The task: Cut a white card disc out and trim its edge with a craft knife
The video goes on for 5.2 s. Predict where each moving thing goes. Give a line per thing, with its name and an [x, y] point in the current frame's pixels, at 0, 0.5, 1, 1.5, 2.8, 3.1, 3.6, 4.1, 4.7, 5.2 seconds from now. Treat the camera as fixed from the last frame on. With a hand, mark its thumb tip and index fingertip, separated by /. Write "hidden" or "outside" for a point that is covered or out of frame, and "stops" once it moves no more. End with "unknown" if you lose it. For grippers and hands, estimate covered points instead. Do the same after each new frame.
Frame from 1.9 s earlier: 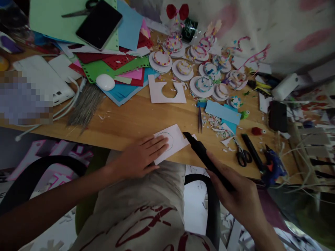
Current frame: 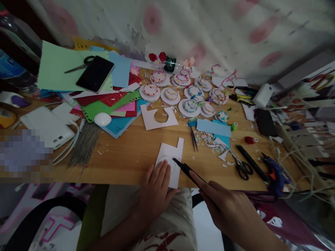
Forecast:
black craft knife: [195, 178] [197, 178] [196, 181] [197, 186] [210, 189] [206, 183] [203, 179] [200, 176] [202, 184] [220, 201]
left hand: [180, 188]/[170, 166] [181, 186]/[172, 166] [181, 186]/[172, 166] [181, 186]/[172, 166] [174, 188]/[174, 167] [170, 187]/[172, 168] [172, 186]/[173, 168] [176, 192]/[173, 168] [176, 191]/[173, 168] [174, 191]/[173, 169]
right hand: [206, 190]/[192, 170] [205, 192]/[194, 172] [210, 196]/[192, 175] [208, 198]/[193, 177] [221, 199]/[205, 173] [214, 192]/[200, 170] [208, 189]/[198, 172] [211, 190]/[196, 173] [209, 196]/[197, 175] [225, 206]/[212, 182]

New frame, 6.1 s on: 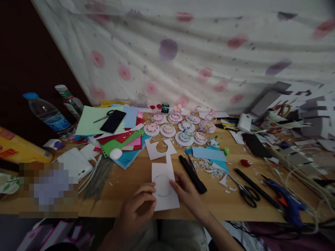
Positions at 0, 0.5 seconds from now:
white card with a green drawn circle: [165, 185] [160, 214]
left hand: [151, 200]/[155, 205] [162, 207]/[161, 205]
right hand: [172, 179]/[169, 176] [172, 202]/[162, 202]

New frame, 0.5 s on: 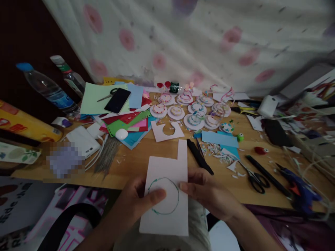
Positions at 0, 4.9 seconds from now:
white card with a green drawn circle: [165, 195] [176, 214]
right hand: [180, 186]/[168, 183] [196, 196]/[198, 195]

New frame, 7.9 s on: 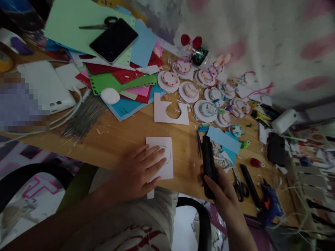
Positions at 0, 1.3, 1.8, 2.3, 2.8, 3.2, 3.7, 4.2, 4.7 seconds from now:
white card with a green drawn circle: [159, 160] [160, 155] [160, 157] [159, 158] [159, 160] [159, 160] [157, 159] [158, 165] [153, 237]
black craft knife: hidden [190, 167] [188, 170] [188, 176] [184, 185] [204, 181] [201, 157] [206, 167] [206, 167]
left hand: [159, 176]/[166, 161] [163, 171]/[168, 152] [165, 178]/[168, 152] [164, 182]/[167, 153] [162, 179]/[168, 154] [159, 179]/[169, 156] [146, 178]/[155, 152] [147, 193]/[154, 173] [157, 205]/[155, 187]

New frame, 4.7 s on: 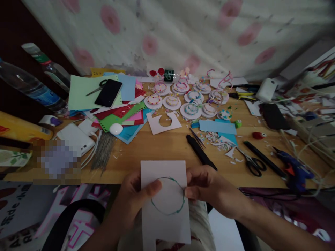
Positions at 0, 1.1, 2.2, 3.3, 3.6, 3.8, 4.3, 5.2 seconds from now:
white card with a green drawn circle: [165, 202] [172, 207] [178, 214] [165, 195] [165, 193] [166, 189] [174, 177] [175, 171]
left hand: [161, 181]/[162, 176] [175, 186]/[175, 179] [174, 232]/[174, 215] [161, 198]/[172, 179] [158, 198]/[169, 181] [160, 189]/[170, 173] [160, 182]/[159, 186] [166, 177]/[168, 181]
right hand: [181, 194]/[187, 197] [187, 176]/[191, 193] [185, 200]/[205, 210] [190, 196]/[174, 185] unknown

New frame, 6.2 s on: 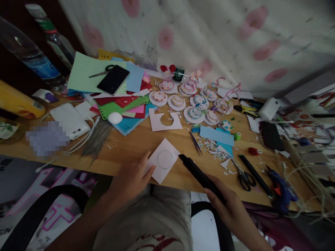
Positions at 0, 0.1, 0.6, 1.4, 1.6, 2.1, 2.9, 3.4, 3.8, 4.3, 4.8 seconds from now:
black craft knife: [202, 178] [202, 180] [182, 187] [174, 180] [173, 181] [167, 183] [176, 182] [178, 178] [180, 171] [183, 165] [185, 159]
left hand: [152, 166]/[151, 154] [151, 167]/[149, 155] [163, 176]/[165, 144] [166, 178]/[164, 144] [165, 178]/[164, 145] unknown
right hand: [205, 188]/[201, 177] [205, 190]/[203, 179] [191, 199]/[184, 177] [183, 192]/[176, 174] [183, 192]/[175, 173] [177, 196]/[171, 175] [193, 196]/[176, 179] [198, 192]/[179, 179] [204, 184]/[181, 174] [208, 177]/[185, 171] unknown

